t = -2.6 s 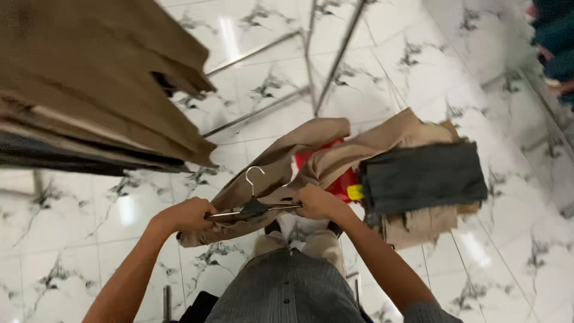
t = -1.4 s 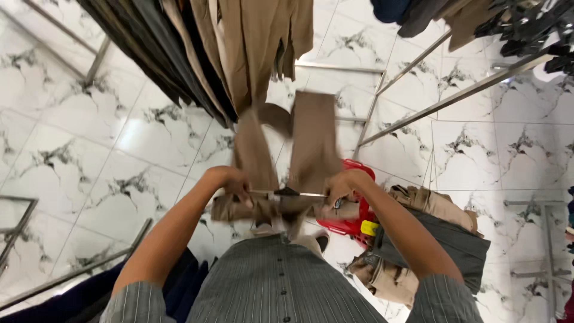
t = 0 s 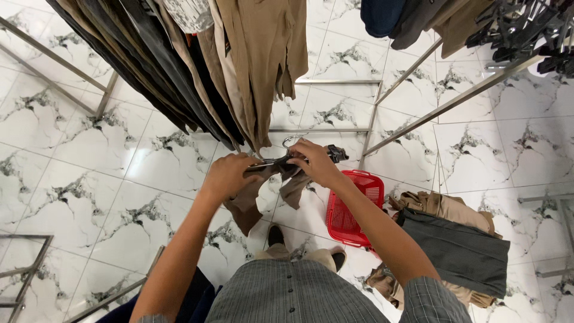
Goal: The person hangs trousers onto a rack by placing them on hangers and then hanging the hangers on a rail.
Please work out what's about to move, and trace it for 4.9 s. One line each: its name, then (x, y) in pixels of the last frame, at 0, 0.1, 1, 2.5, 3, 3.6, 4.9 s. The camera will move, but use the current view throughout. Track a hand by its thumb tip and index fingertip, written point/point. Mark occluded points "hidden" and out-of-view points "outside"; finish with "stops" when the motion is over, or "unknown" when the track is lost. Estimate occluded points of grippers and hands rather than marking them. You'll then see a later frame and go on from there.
brown trousers on a clip hanger: (269, 182) (272, 178) (283, 165) outside outside (261, 60) (239, 60)
left hand: (257, 179)/(257, 165) (266, 178)/(261, 165) (269, 159)/(263, 154) outside (276, 18)/(243, 0) (222, 105)/(219, 100) (233, 132)/(225, 129)
right hand: (289, 159)/(289, 156) (286, 160)/(286, 156) outside outside outside (321, 110)/(316, 106) (295, 56)/(297, 60)

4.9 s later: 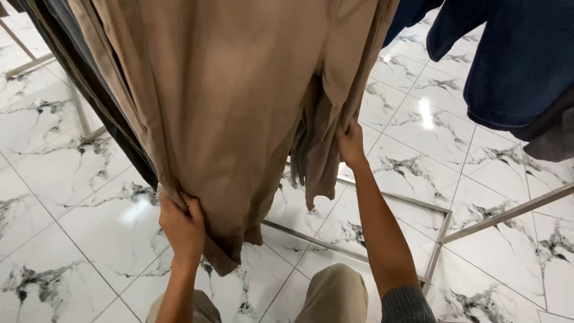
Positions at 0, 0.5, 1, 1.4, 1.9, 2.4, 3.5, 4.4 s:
brown trousers on a clip hanger: (251, 99) (242, 102) (234, 111) (235, 120) (238, 124) (224, 113) (227, 137) (240, 144)
left hand: (183, 198)/(171, 188) (188, 244)/(182, 256) (260, 267)/(250, 254) (324, 132)/(302, 121) (327, 149)/(324, 148) (320, 161)/(318, 169) (305, 266)/(302, 257) (214, 228)/(209, 220)
right hand: (339, 125)/(340, 131) (376, 156)/(388, 162) (360, 179)/(359, 170) (341, 137)/(338, 135) (357, 154)/(348, 162) (342, 160)/(342, 157) (338, 260)/(342, 267) (270, 182)/(270, 182)

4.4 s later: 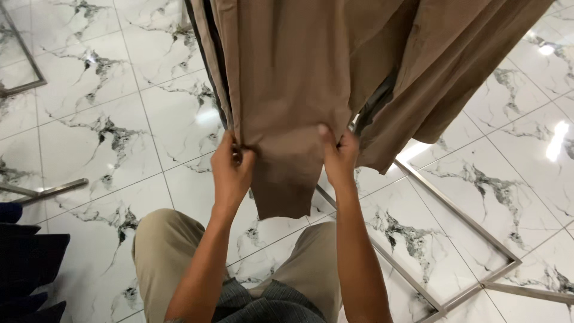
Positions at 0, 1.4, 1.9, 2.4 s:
brown trousers on a clip hanger: (309, 76) (345, 43) (290, 45) (342, 19)
left hand: (243, 149)/(242, 139) (294, 135)/(321, 120) (264, 240)/(262, 240) (269, 180)/(268, 173)
right hand: (319, 128)/(320, 129) (519, 63)/(514, 38) (428, 126)/(429, 132) (365, 182)/(364, 187)

